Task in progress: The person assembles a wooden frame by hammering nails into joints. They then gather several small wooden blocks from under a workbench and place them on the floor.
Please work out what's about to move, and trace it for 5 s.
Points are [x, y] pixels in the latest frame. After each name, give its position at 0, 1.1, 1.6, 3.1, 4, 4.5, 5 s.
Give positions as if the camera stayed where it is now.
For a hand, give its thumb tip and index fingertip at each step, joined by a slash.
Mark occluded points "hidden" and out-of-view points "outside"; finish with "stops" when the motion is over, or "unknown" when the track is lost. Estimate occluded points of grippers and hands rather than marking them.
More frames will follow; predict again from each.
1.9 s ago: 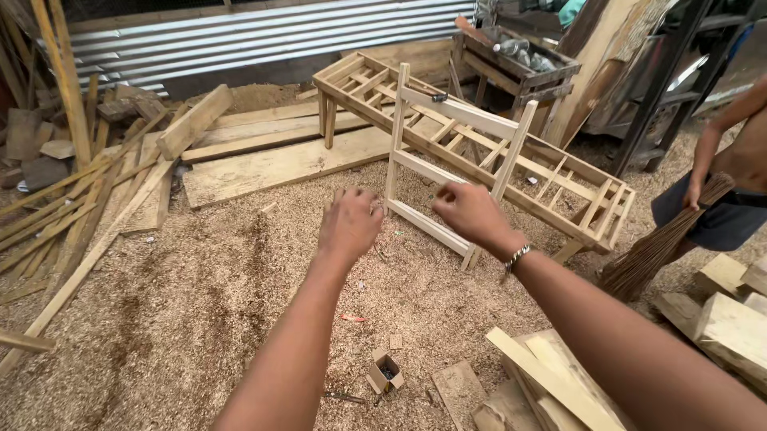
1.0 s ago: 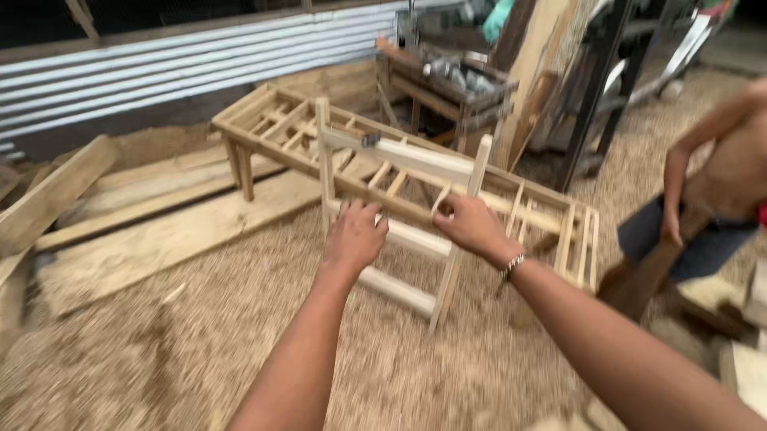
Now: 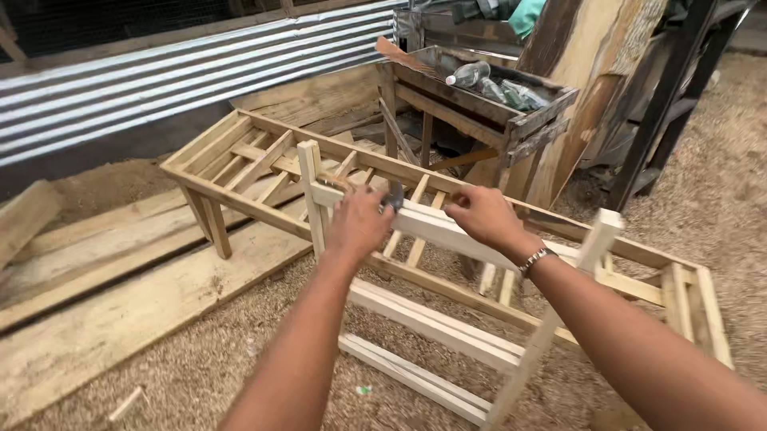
claw hammer with wooden handle: [381, 195] [399, 221] [407, 228] [393, 219] [451, 253] [417, 212] [404, 200]
left hand: [396, 205]/[392, 188] [392, 233]/[403, 217] [395, 242]/[414, 229] [411, 222]/[422, 217] [431, 258]/[445, 250] [386, 215]/[395, 207] [372, 203]/[380, 195]
right hand: [445, 207]/[453, 201] [402, 233]/[409, 224] [404, 241]/[419, 225] [428, 226]/[428, 217] [471, 275]/[479, 259] [438, 235]/[449, 223] [425, 217]/[434, 205]

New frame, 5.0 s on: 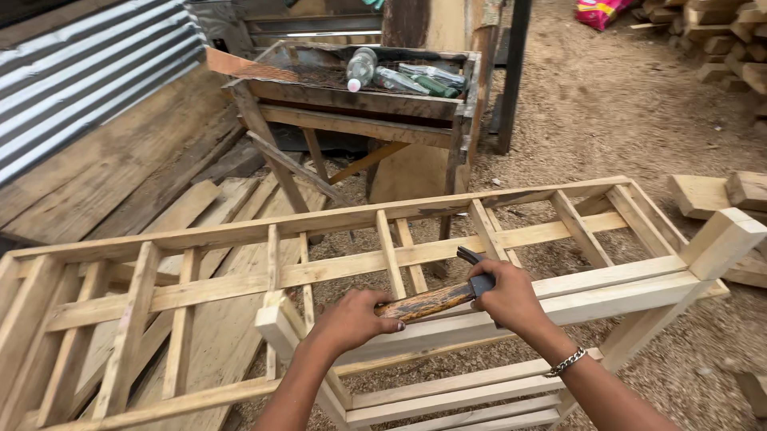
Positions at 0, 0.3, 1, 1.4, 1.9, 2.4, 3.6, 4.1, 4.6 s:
claw hammer with wooden handle: [441, 299] [478, 304] [498, 312] [501, 314] [500, 300] [454, 287] [462, 268] [525, 364] outside
pale three-rung wooden frame: [455, 401] [455, 401] [455, 401] [455, 401] [455, 401] [455, 401] [455, 401] [472, 410] [489, 411]
left hand: [399, 329]/[387, 302] [436, 325]/[428, 302] [449, 335]/[443, 310] [452, 334]/[444, 313] [456, 321]/[450, 298] [425, 322]/[395, 291] [428, 294]/[409, 276] [524, 342]/[512, 327] [513, 352]/[518, 340]
right hand: [474, 304]/[472, 279] [522, 311]/[516, 290] [540, 317]/[542, 289] [538, 321]/[548, 291] [547, 308]/[548, 278] [494, 299]/[486, 269] [491, 253]/[485, 239] [548, 308]/[558, 314] [566, 354]/[580, 368]

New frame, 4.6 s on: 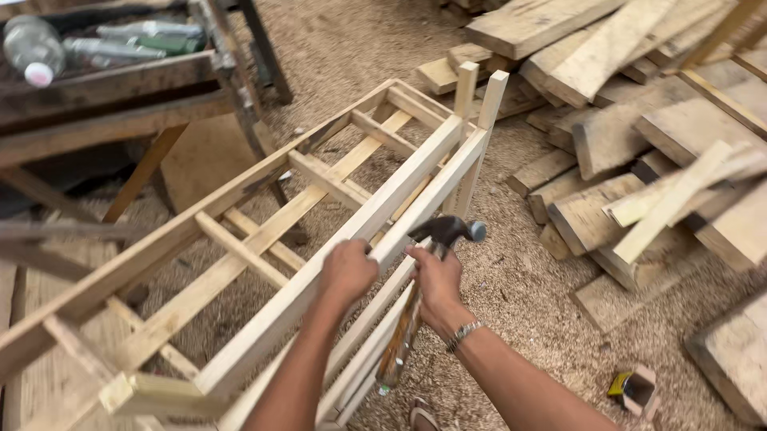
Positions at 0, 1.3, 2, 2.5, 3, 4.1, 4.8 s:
claw hammer with wooden handle: [413, 302] [501, 349] outside outside outside hidden hidden
pale three-rung wooden frame: [386, 317] [456, 309] [620, 374] outside outside outside outside
left hand: [369, 259]/[368, 247] [488, 322]/[490, 332] [726, 414]/outside outside outside unknown
right hand: [399, 230]/[413, 234] [518, 286]/[509, 291] [725, 421]/[703, 413] outside outside unknown

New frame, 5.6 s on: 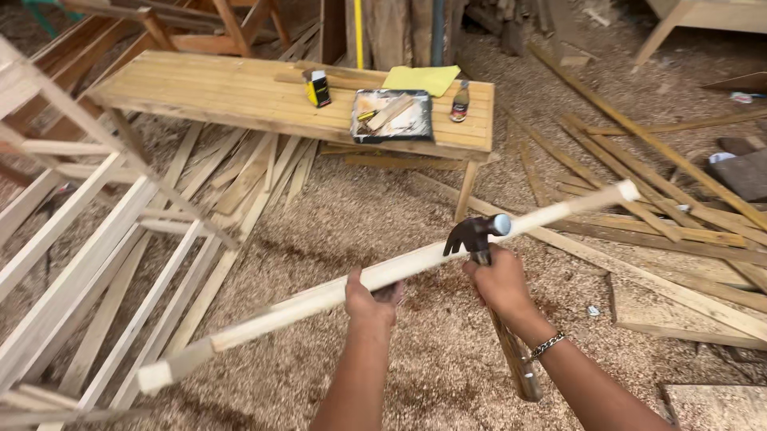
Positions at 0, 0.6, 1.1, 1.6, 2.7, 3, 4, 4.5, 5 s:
claw hammer with wooden handle: [499, 305] [487, 430] outside [450, 341] [470, 194] [510, 164] [608, 279] [589, 428] outside
pale three-rung wooden frame: [389, 273] [371, 342] [380, 400] [384, 335] [397, 267] [426, 243] [467, 268] [474, 329] [459, 369]
left hand: [358, 271]/[373, 274] [366, 412]/[369, 404] outside [339, 331]/[338, 331] [379, 194]/[351, 221] [416, 166]/[380, 198] [487, 215]/[487, 223] [484, 340]/[470, 335] outside
right hand: [463, 264]/[468, 266] [446, 380]/[451, 369] outside [434, 347]/[441, 340] [445, 202]/[455, 190] [483, 173]/[497, 156] [556, 239]/[562, 229] [537, 380]/[552, 363] outside

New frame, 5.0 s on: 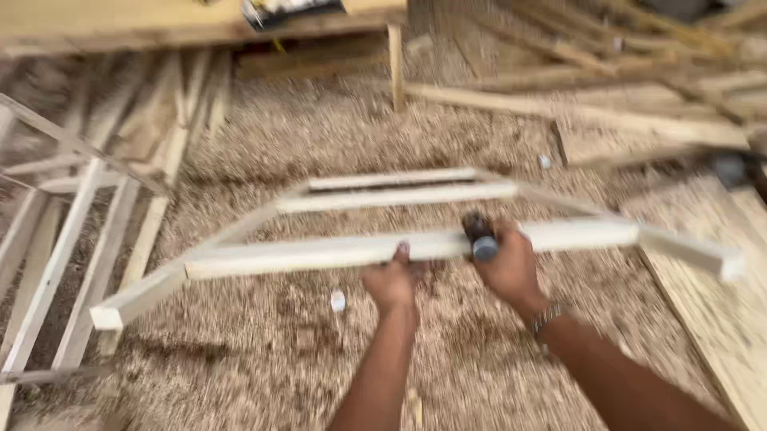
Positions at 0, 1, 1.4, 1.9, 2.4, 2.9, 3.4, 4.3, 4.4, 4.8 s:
claw hammer with wooden handle: [497, 266] [472, 423] [459, 422] hidden hidden hidden hidden hidden hidden hidden
pale three-rung wooden frame: [398, 198] [397, 281] [397, 285] [392, 283] [392, 283] [392, 283] [392, 283] hidden hidden hidden
left hand: [402, 245]/[397, 243] [409, 415]/[399, 400] [406, 414]/[403, 408] [381, 424]/[382, 420] [269, 327]/[259, 302] outside outside outside outside outside
right hand: [456, 248]/[471, 224] [452, 410]/[455, 397] [429, 422]/[426, 412] outside/[384, 423] [315, 312]/[322, 280] [40, 130]/[52, 58] outside unknown

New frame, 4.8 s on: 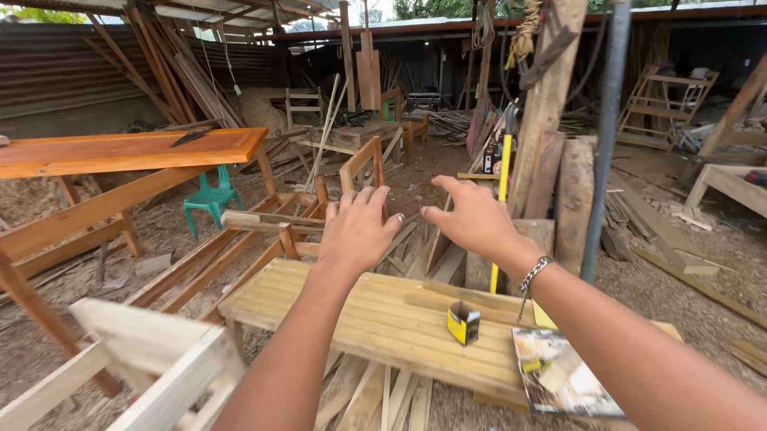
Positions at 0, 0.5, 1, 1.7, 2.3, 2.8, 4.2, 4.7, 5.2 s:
left hand: [408, 210]/[387, 173] [388, 129]/[375, 107] [387, 122]/[380, 106] [384, 100]/[380, 92] [408, 75]/[404, 69] [409, 87]/[406, 79] [402, 90]/[396, 83] [391, 86]/[385, 80] [377, 81]/[371, 76]
right hand: [381, 194]/[403, 146] [373, 125]/[387, 99] [364, 93]/[374, 76] [387, 90]/[396, 79] [412, 68]/[421, 58] [407, 72]/[418, 60] [404, 84]/[410, 77] [396, 84]/[399, 79] [378, 82]/[381, 77]

